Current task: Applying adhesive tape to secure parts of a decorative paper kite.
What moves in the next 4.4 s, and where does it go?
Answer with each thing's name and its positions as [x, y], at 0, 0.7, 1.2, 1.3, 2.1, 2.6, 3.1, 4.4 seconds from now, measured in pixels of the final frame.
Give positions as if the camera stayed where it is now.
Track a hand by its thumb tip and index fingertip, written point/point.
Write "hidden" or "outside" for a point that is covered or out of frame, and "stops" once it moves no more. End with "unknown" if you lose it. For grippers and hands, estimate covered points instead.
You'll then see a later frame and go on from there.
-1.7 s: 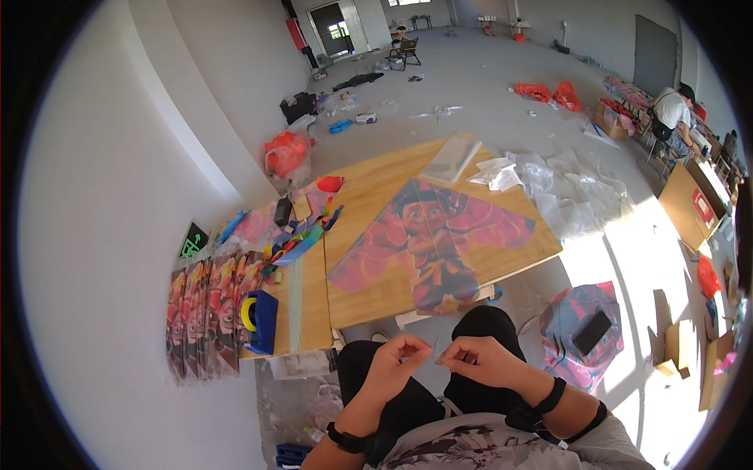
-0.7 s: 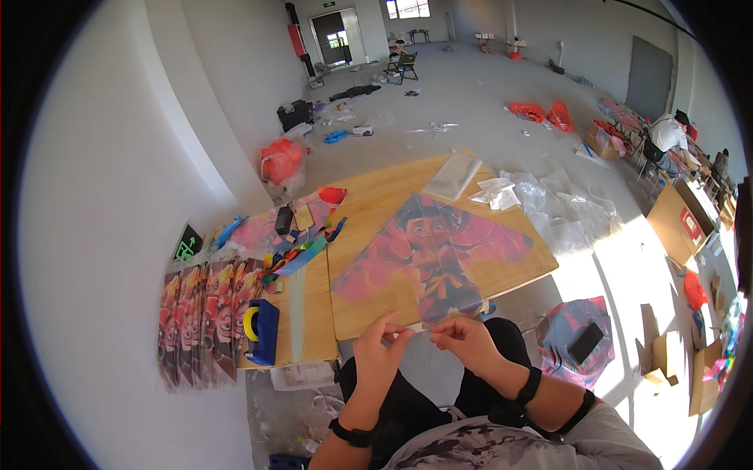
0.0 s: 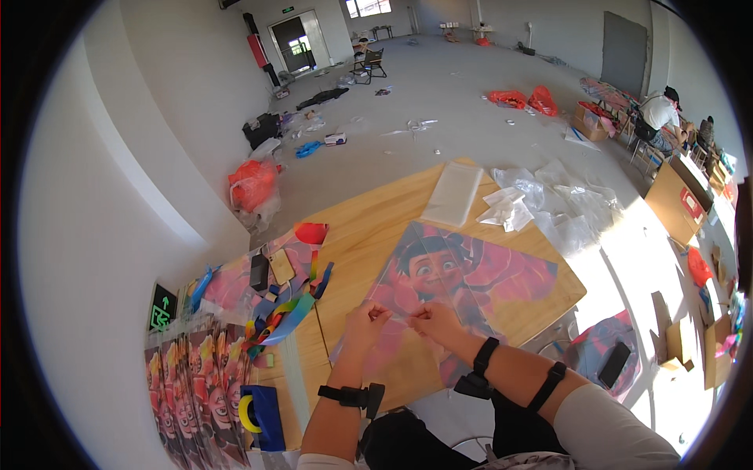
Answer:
piece of clear tape: [399, 317] [388, 283] [390, 287] [391, 286] [386, 288] [391, 292] hidden hidden
left hand: [390, 313]/[384, 310] [378, 279]/[374, 279] [382, 282]/[377, 281] [383, 282]/[378, 282] [371, 280]/[367, 276] [376, 300]/[388, 286] [359, 303]/[373, 281] [243, 407]/[256, 413]
right hand: [409, 319]/[413, 318] [393, 284]/[401, 274] [398, 286]/[405, 277] [399, 286]/[406, 277] [400, 290]/[407, 293] [404, 305]/[408, 302] [503, 387]/[513, 387] [530, 367]/[539, 369]

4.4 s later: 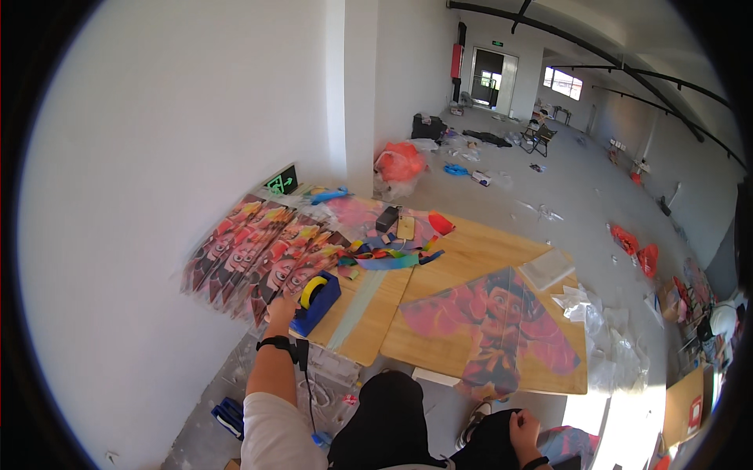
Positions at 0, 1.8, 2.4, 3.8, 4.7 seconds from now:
piece of clear tape: hidden [242, 302] [328, 360] [475, 399] [465, 359]
left hand: [285, 291]/[285, 304] [265, 312]/[265, 314] [322, 374]/[326, 358] [474, 407]/[474, 402] [461, 351]/[458, 343]
right hand: [511, 414]/[515, 421] [504, 418]/[510, 423] [498, 413]/[503, 418] [476, 414]/[473, 407] [468, 371]/[468, 373]

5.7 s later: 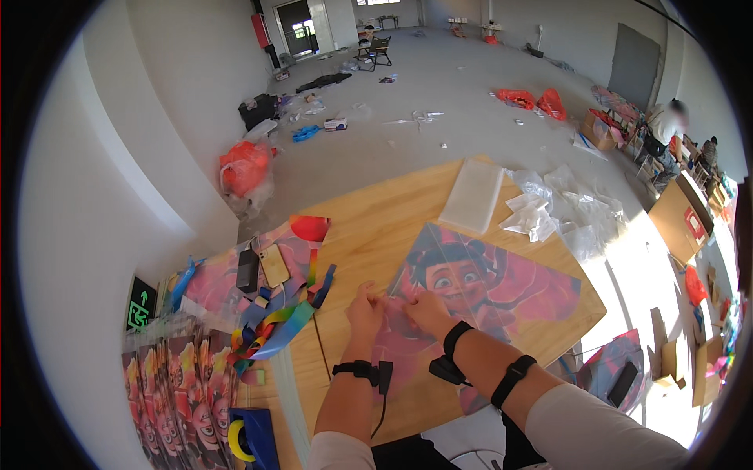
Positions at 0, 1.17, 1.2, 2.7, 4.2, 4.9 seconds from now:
cartoon-printed kite: [461, 304] [461, 304] [461, 304] [461, 314] [439, 332] [439, 332]
left hand: [385, 300]/[376, 287] [385, 300]/[372, 284] [384, 299]/[371, 284] [342, 365]/[333, 361] [305, 454]/[298, 456] [246, 461]/[246, 456]
right hand: [406, 306]/[414, 317] [410, 306]/[418, 312] [410, 306]/[417, 313] [536, 409]/[533, 406] [545, 397]/[544, 399] [546, 392]/[546, 394]

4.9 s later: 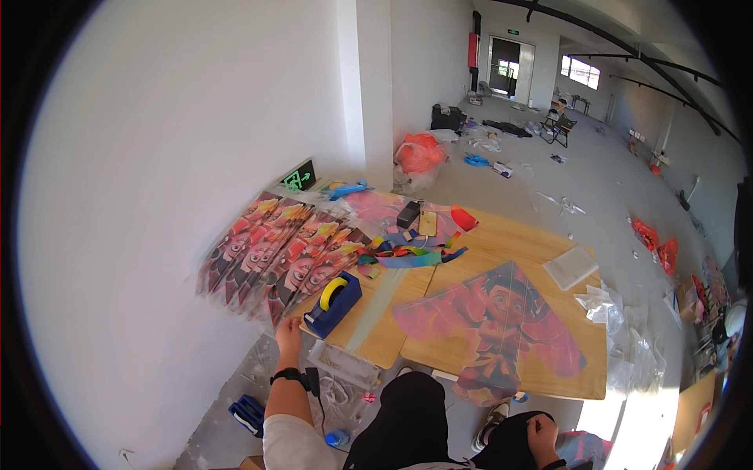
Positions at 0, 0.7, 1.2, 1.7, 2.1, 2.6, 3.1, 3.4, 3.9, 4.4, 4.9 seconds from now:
thin white kite rod: hidden hidden hidden [326, 276] [318, 269] [312, 308] [539, 401] [555, 404] [560, 428] [562, 417] [556, 426]
left hand: [292, 320]/[295, 318] [323, 309]/[323, 305] [324, 309]/[322, 308] [319, 308]/[317, 306] [306, 306]/[304, 305] [283, 370]/[282, 367] [460, 435]/[461, 431] [469, 441]/[473, 435] [348, 341]/[348, 334] [333, 366]/[334, 366] [342, 363]/[345, 361]
right hand: [533, 421]/[531, 424] [532, 420]/[534, 424] [528, 420]/[530, 423] [530, 422]/[531, 426] [527, 423]/[529, 426] [519, 421]/[520, 421] [487, 439]/[485, 430] [500, 438]/[498, 437] [530, 444]/[529, 443] stops

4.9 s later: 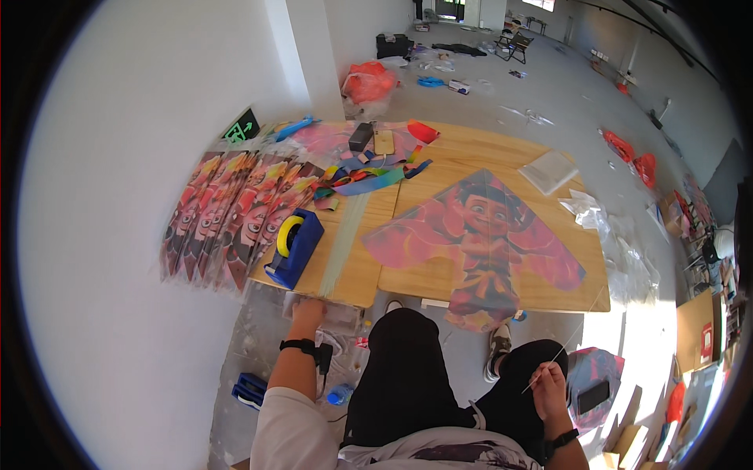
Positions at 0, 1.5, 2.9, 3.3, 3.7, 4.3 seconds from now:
thin white kite rod: [565, 345] [560, 315] [694, 380] [703, 362] [698, 356] [695, 353]
small clear rod connector: hidden hidden [546, 383] [558, 361] [560, 354] [555, 353]
left hand: [320, 313]/[323, 310] [308, 305]/[309, 303] [535, 385]/[541, 369] [546, 358]/[553, 343] [547, 356]/[552, 342] [541, 354]/[545, 345]
right hand: [546, 368]/[544, 367] [518, 360]/[510, 356] [608, 398]/[625, 388] [627, 375]/[643, 366] [615, 365]/[630, 354] [605, 365]/[613, 360]

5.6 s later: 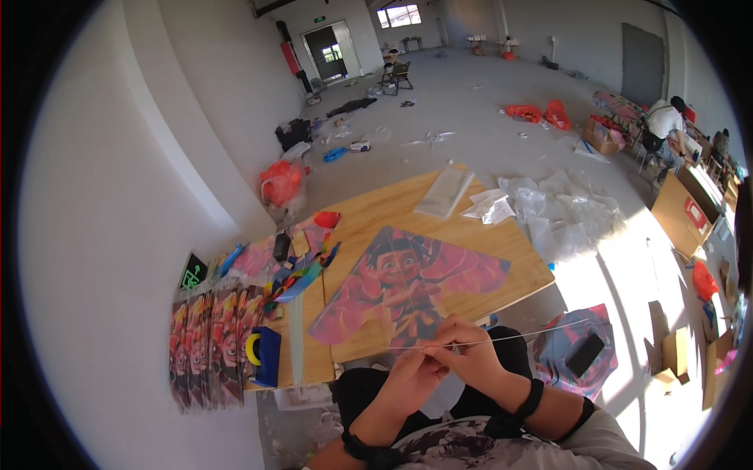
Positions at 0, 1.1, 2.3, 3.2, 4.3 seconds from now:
thin white kite rod: [494, 340] [481, 338] [459, 289] hidden hidden
small clear rod connector: [428, 348] [438, 335] hidden hidden hidden
left hand: [421, 343]/[436, 348] [430, 333]/[435, 332] [427, 274]/[427, 280] [451, 280]/[447, 261] [452, 274]/[448, 257]
right hand: [428, 358]/[426, 349] [448, 329]/[450, 346] [474, 310]/[470, 319] [468, 294]/[476, 274] [469, 288]/[477, 269]

